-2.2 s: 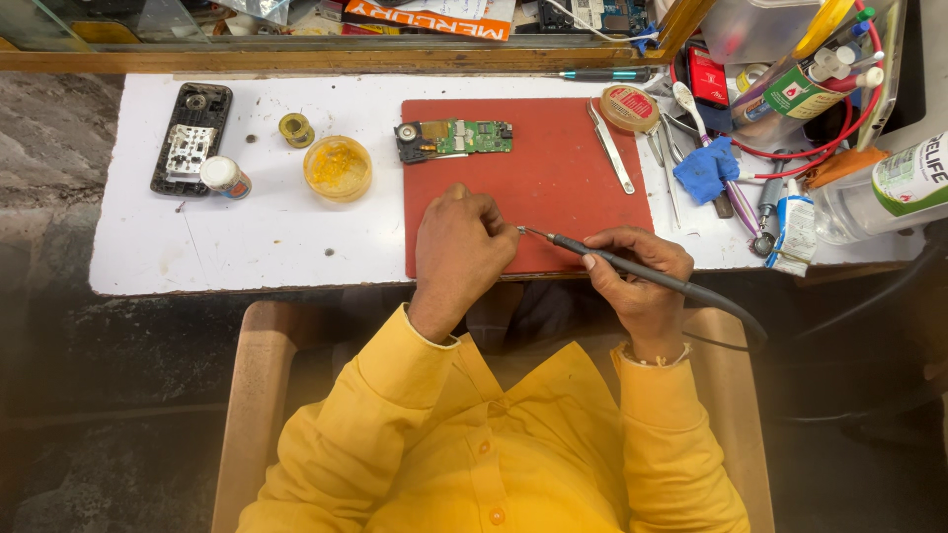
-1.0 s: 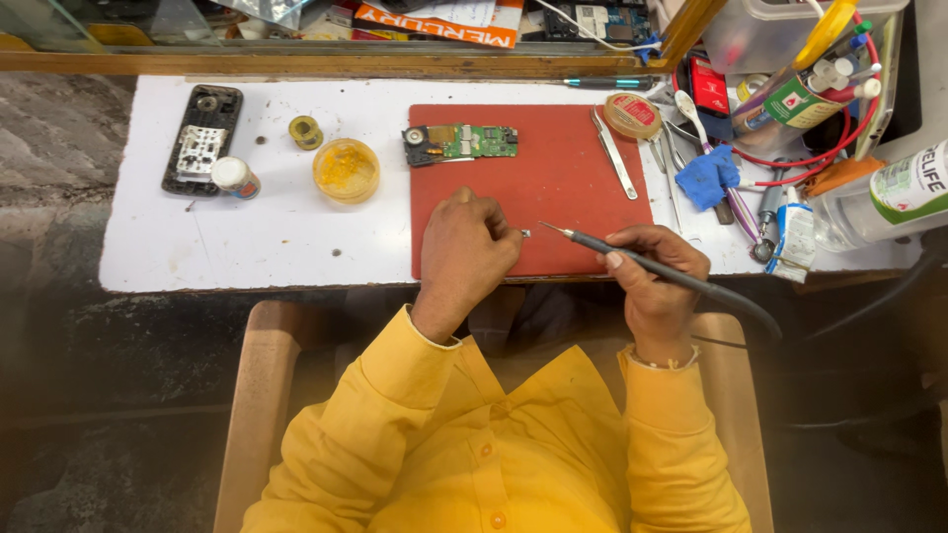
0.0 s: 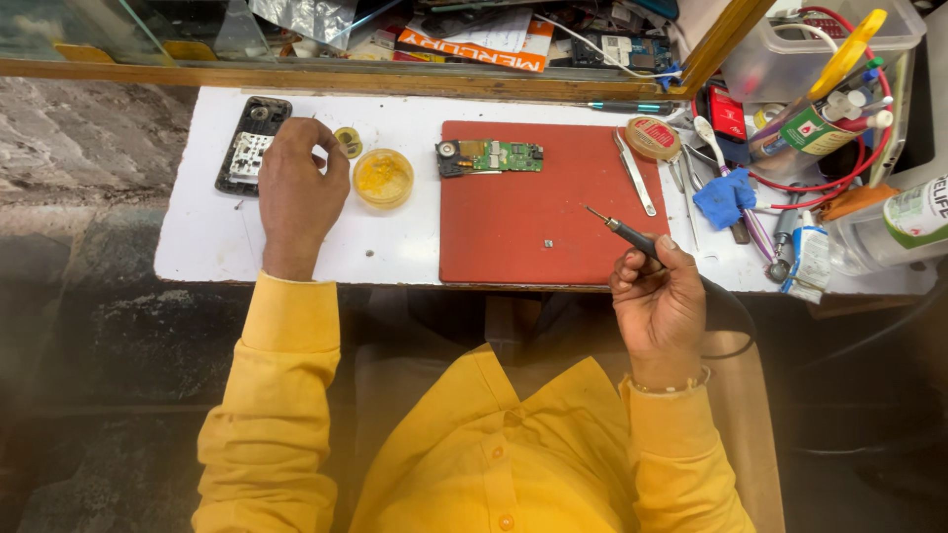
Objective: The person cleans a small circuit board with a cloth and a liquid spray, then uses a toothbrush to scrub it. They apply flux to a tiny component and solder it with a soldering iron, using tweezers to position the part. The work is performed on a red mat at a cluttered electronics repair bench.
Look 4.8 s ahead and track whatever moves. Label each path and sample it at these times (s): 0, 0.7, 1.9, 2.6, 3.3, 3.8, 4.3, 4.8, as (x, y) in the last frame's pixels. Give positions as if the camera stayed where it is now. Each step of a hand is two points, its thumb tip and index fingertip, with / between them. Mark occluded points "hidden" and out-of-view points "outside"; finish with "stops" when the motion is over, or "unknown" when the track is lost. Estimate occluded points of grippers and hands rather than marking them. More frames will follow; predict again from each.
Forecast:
black soldering iron: (646, 244) (656, 253) (639, 257) (654, 257) (687, 301) (663, 298) (644, 286) (644, 288)
small yellow solder wire spool: (347, 142) (348, 140) (367, 133) (541, 231) (525, 234) (545, 247) (551, 259) (551, 259)
thin wooden stick: hidden hidden (345, 164) (538, 250) (537, 249) (549, 263) (558, 273) (558, 273)
left hand: (337, 148)/(330, 150) (347, 144)/(342, 147) (379, 146)/(378, 135) (538, 254)/(542, 244) (520, 257)/(524, 247) (540, 270)/(543, 261) (548, 278)/(549, 272) (548, 278)/(548, 272)
right hand: (669, 242)/(653, 243) (679, 251)/(662, 250) (659, 250)/(641, 247) (650, 243)/(641, 238) (703, 284)/(683, 297) (685, 298)/(662, 284) (666, 279)/(638, 277) (664, 282)/(637, 280)

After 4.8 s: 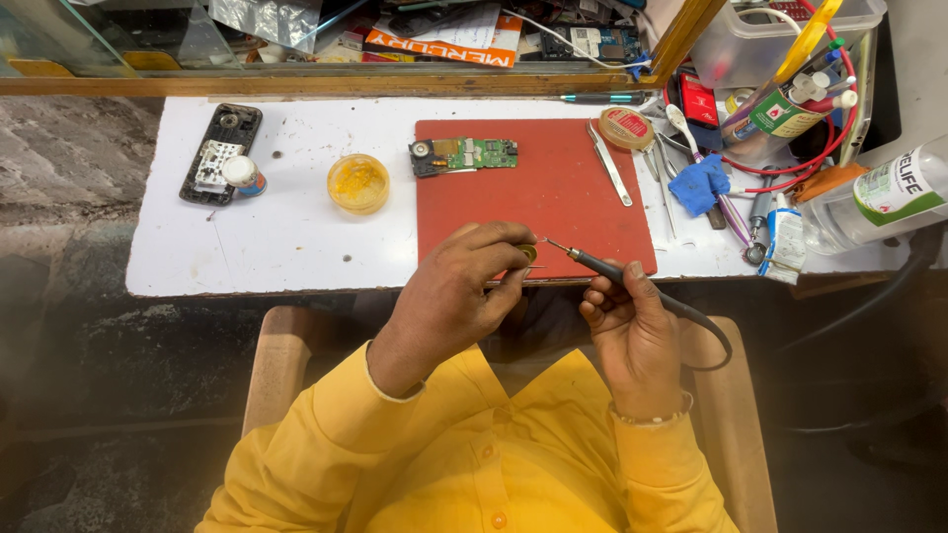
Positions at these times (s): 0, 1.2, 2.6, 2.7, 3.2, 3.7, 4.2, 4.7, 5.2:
black soldering iron: (622, 277) (620, 280) (641, 276) (640, 276) (644, 279) (617, 269) (609, 264) stops
small yellow solder wire spool: (524, 253) (523, 253) (320, 141) stops
thin wooden stick: (533, 266) (532, 265) (325, 126) (324, 126) (371, 201) (518, 236) (519, 236) hidden hidden
left hand: (524, 272)/(524, 266) (518, 271)/(521, 266) (320, 133)/(322, 129) (317, 134)/(320, 131) (401, 196)/(403, 197) (513, 234)/(497, 239) (511, 233)/(500, 236) stops
right hand: (641, 270)/(616, 269) (640, 273)/(613, 270) (659, 272)/(638, 266) (660, 272)/(639, 266) (655, 277)/(642, 265) (603, 263)/(606, 251) (591, 262)/(597, 248) stops

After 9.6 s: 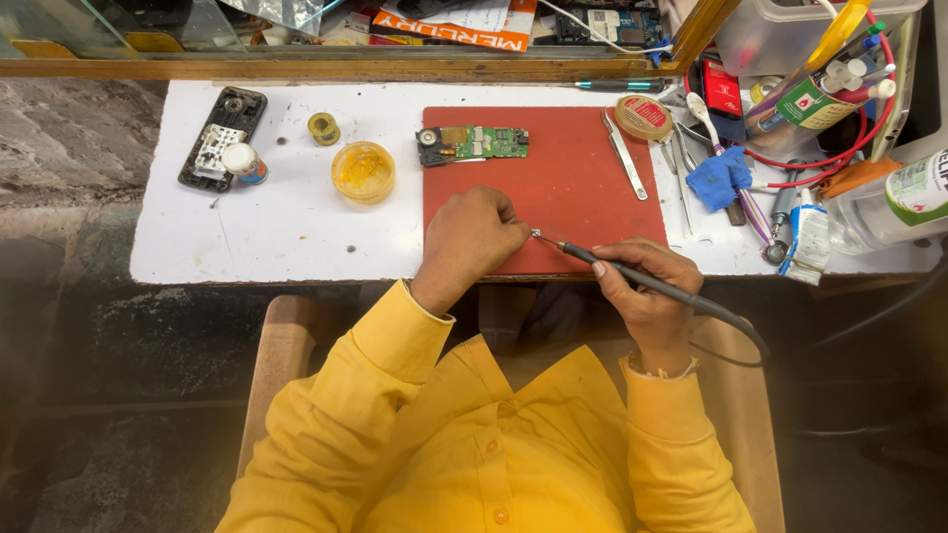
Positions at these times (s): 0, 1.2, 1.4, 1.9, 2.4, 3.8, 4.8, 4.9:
black soldering iron: (616, 266) (623, 264) (625, 261) (623, 262) (624, 244) (617, 238) stops
left hand: (521, 228)/(508, 231) (520, 231)/(506, 236) (520, 235)/(504, 241) (521, 235)/(508, 240) (530, 254)/(521, 268) (533, 257)/(523, 268) (530, 249)/(521, 259) (530, 248)/(522, 257)
right hand: (597, 262)/(600, 248) (608, 258)/(613, 246) (611, 254)/(615, 243) (604, 256)/(609, 244) (604, 243)/(606, 230) stops

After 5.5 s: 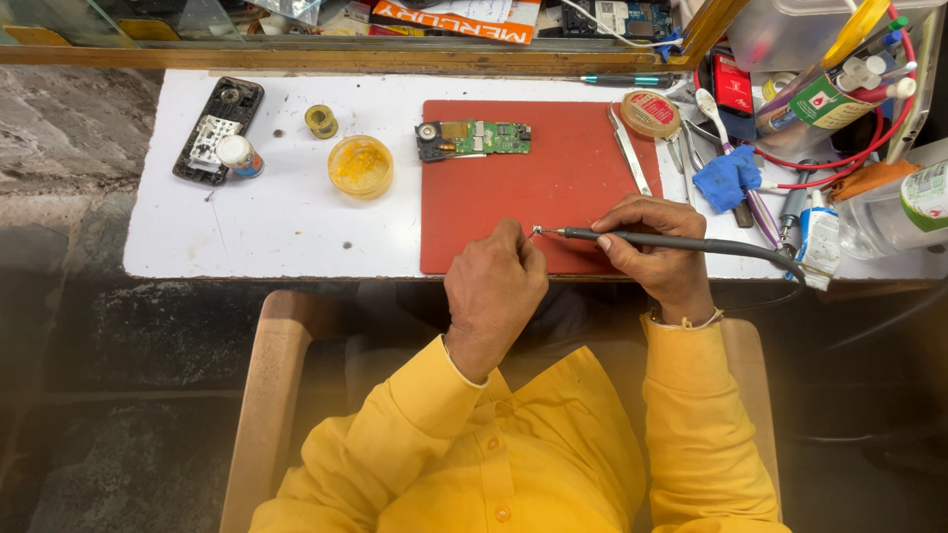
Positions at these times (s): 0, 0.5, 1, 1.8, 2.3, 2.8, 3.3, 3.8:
black soldering iron: (619, 237) (618, 237) (620, 237) (621, 238) (617, 238) (618, 238) (618, 239) (643, 206)
right hand: (600, 238)/(601, 227) (599, 237)/(601, 223) (600, 238)/(601, 224) (603, 239)/(603, 227) (600, 238)/(598, 226) (600, 239)/(598, 226) (600, 239)/(597, 227) (627, 199)/(633, 187)

